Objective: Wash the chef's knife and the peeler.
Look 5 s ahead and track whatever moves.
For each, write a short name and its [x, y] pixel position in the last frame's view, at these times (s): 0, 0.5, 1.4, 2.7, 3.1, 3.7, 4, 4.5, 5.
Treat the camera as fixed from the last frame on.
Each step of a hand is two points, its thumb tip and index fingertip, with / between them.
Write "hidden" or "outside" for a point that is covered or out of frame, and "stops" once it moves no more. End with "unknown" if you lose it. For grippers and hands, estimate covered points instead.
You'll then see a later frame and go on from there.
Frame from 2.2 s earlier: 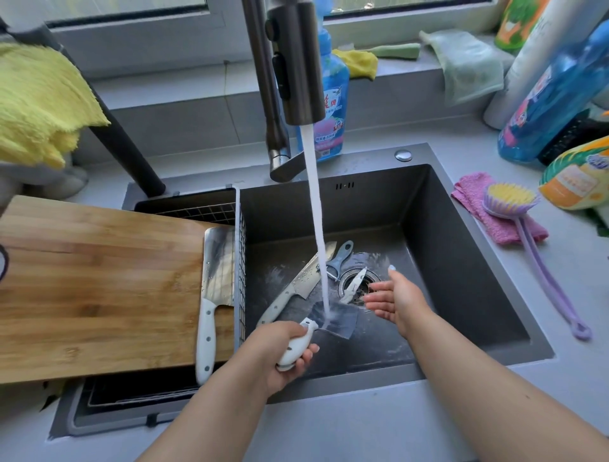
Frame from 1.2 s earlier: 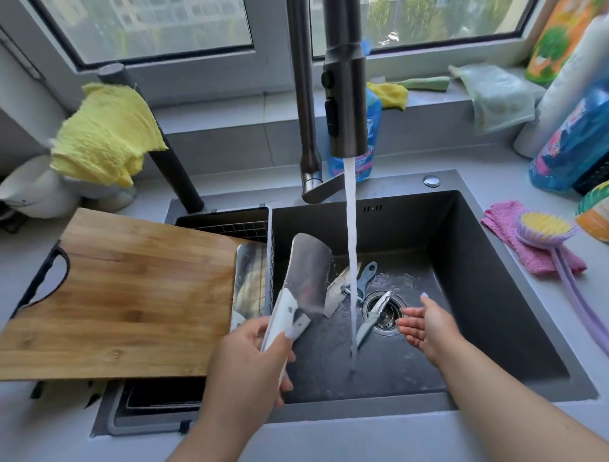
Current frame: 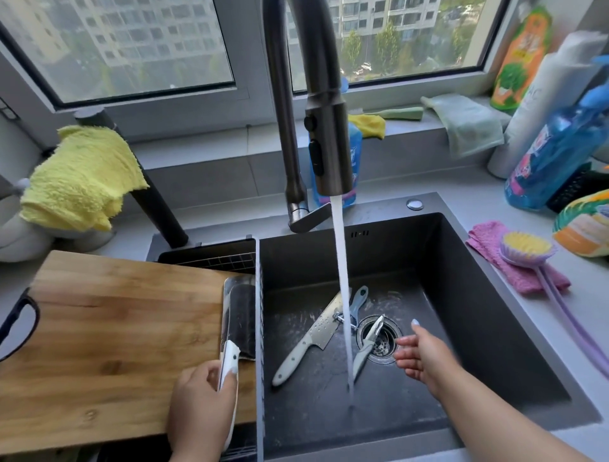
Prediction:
white-handled chef's knife: [315, 335] [346, 298] [319, 332] [338, 379] [338, 382] [347, 388] [352, 389] [345, 393] [349, 385]
left hand: [232, 367]/[225, 363] [341, 317]/[345, 321] [318, 364]/[295, 357] [318, 410]/[302, 384] [320, 408]/[305, 396] [330, 397]/[337, 421] [334, 398]/[348, 425] [325, 403]/[338, 431] [329, 395]/[350, 428]
right hand: [412, 323]/[397, 346] [407, 323]/[392, 344] [411, 323]/[395, 341] [425, 322]/[405, 341] [424, 322]/[404, 341] [423, 322]/[403, 341] [423, 322]/[403, 341] [421, 322]/[403, 343] [405, 329]/[397, 351]

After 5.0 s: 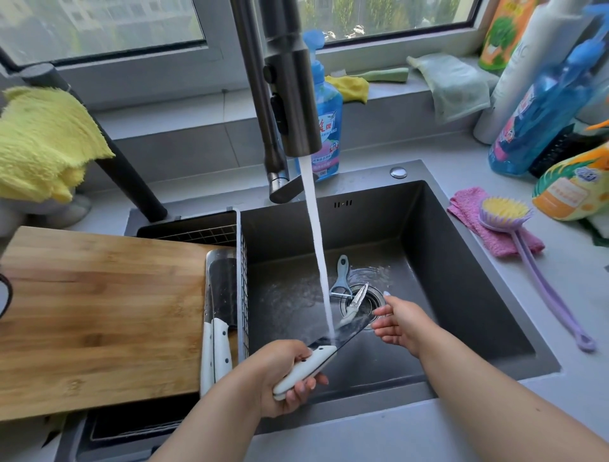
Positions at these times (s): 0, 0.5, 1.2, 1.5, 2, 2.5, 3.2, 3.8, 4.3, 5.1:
white-handled chef's knife: [329, 348] [331, 345] [325, 353] [324, 350] [328, 347] [325, 348] [329, 343] [321, 339] [318, 340] [286, 332]
left hand: [309, 358]/[328, 386] [321, 350]/[328, 381] [316, 369]/[300, 380] [308, 365]/[298, 380] [327, 367]/[309, 375] [319, 375]/[306, 377] [316, 345]/[327, 360] [305, 338]/[320, 361] [303, 340]/[315, 363] [287, 351]/[277, 365]
right hand: [385, 295]/[377, 316] [362, 308]/[363, 330] [360, 315]/[345, 336] [360, 314]/[346, 336] [353, 316]/[340, 339] [351, 316]/[344, 343] [383, 303]/[370, 312] [384, 304]/[374, 313] stops

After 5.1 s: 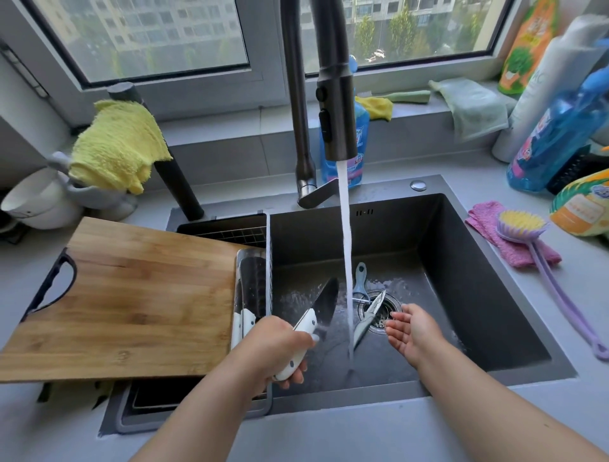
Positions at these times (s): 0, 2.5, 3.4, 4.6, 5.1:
white-handled chef's knife: [312, 322] hidden [262, 306] stops
small white paring knife: [369, 317] [364, 319] [340, 354] [338, 345] [341, 322]
left hand: [314, 337]/[304, 350] [360, 345]/[359, 336] [325, 356]/[337, 358] [328, 350]/[342, 352] [329, 343]/[336, 328]
right hand: [400, 308]/[390, 317] [412, 314]/[409, 315] [395, 314]/[393, 318] [386, 319]/[388, 327] [387, 319]/[389, 325]

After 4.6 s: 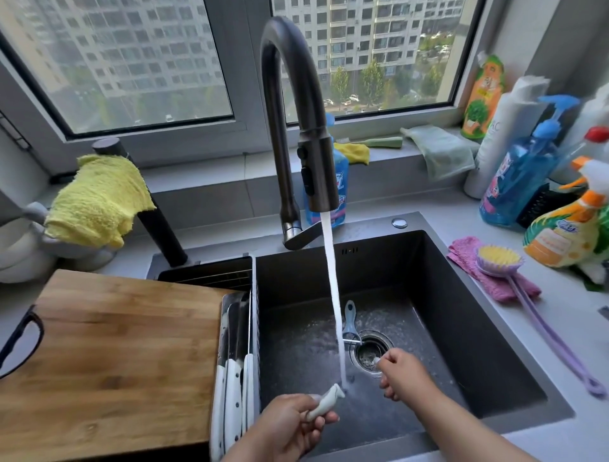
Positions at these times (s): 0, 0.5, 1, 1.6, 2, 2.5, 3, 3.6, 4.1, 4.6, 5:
small white paring knife: [331, 396] [333, 369] [335, 388] [327, 379] [329, 385] [329, 383] [342, 383] [310, 377] [268, 349] [254, 340] [311, 384]
left hand: [320, 403]/[335, 405] [321, 396]/[328, 378] [321, 397]/[324, 382] [314, 383]/[316, 366] [317, 388]/[318, 371] [320, 388]/[322, 371] [331, 397]/[329, 379] [298, 391]/[297, 373] [249, 365]/[249, 361] [224, 364]/[234, 374] [301, 376]/[295, 394]
right hand: [379, 363]/[382, 372] [380, 363]/[382, 370] [380, 362]/[383, 370] [379, 361]/[382, 370] [378, 361]/[381, 369] [367, 372]/[364, 374] [364, 375]/[347, 373] [384, 360]/[378, 363] [376, 365]/[370, 371] stops

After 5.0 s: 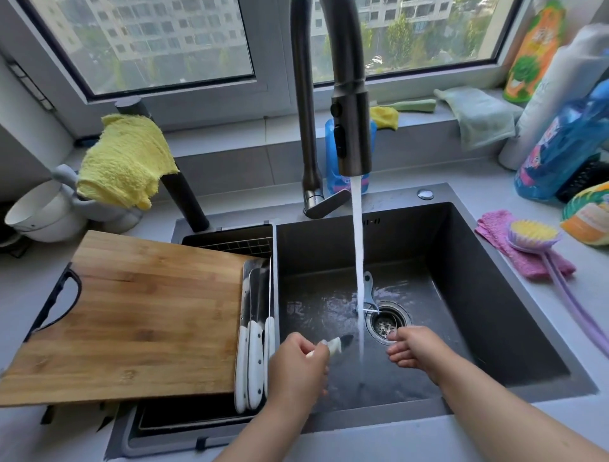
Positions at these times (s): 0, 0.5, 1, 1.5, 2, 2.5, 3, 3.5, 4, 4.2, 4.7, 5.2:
small white paring knife: [331, 347] [230, 307] [238, 320] stops
light blue peeler: [369, 293] [369, 293] [369, 293] [369, 297] [363, 355] [350, 349] [354, 369] [361, 347] [357, 352] [368, 353] [356, 343] [342, 319]
left hand: [321, 339]/[315, 355] [229, 329]/[220, 346] [261, 334]/[258, 327] [312, 329]/[315, 327] [349, 351]/[346, 329] [343, 368]/[355, 362] [349, 365]/[358, 371] [357, 340]/[371, 349] [352, 345]/[365, 351] [365, 365]/[375, 358] [363, 355]/[354, 336] [338, 330]/[345, 308]
right hand: [395, 337]/[388, 340] [392, 343]/[390, 339] [384, 323]/[380, 331] [376, 320]/[372, 314] [374, 359]/[366, 344] [365, 350]/[357, 343] [381, 347]/[392, 360] [386, 345]/[391, 344] [388, 343]/[395, 342] [388, 344]/[396, 342] [383, 345]/[388, 343] [375, 346]/[380, 347]

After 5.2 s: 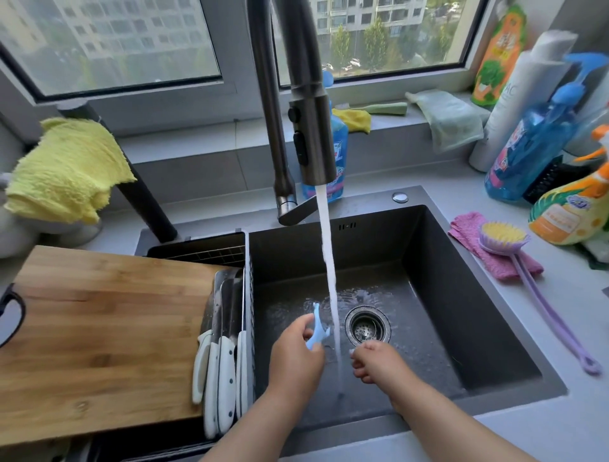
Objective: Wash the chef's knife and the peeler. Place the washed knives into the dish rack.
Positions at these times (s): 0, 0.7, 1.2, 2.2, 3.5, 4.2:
light blue peeler: [317, 331] [325, 363] [278, 312] hidden [202, 353] [202, 353]
left hand: [313, 342]/[320, 318] [320, 372]/[329, 363] [272, 326]/[279, 304] [227, 306]/[231, 292] [301, 330]/[296, 320] [260, 330]/[257, 316]
right hand: [352, 356]/[358, 357] [357, 363]/[357, 371] [361, 362]/[362, 358] [319, 215]/[312, 210] [353, 318]/[345, 314] [331, 340]/[331, 335]

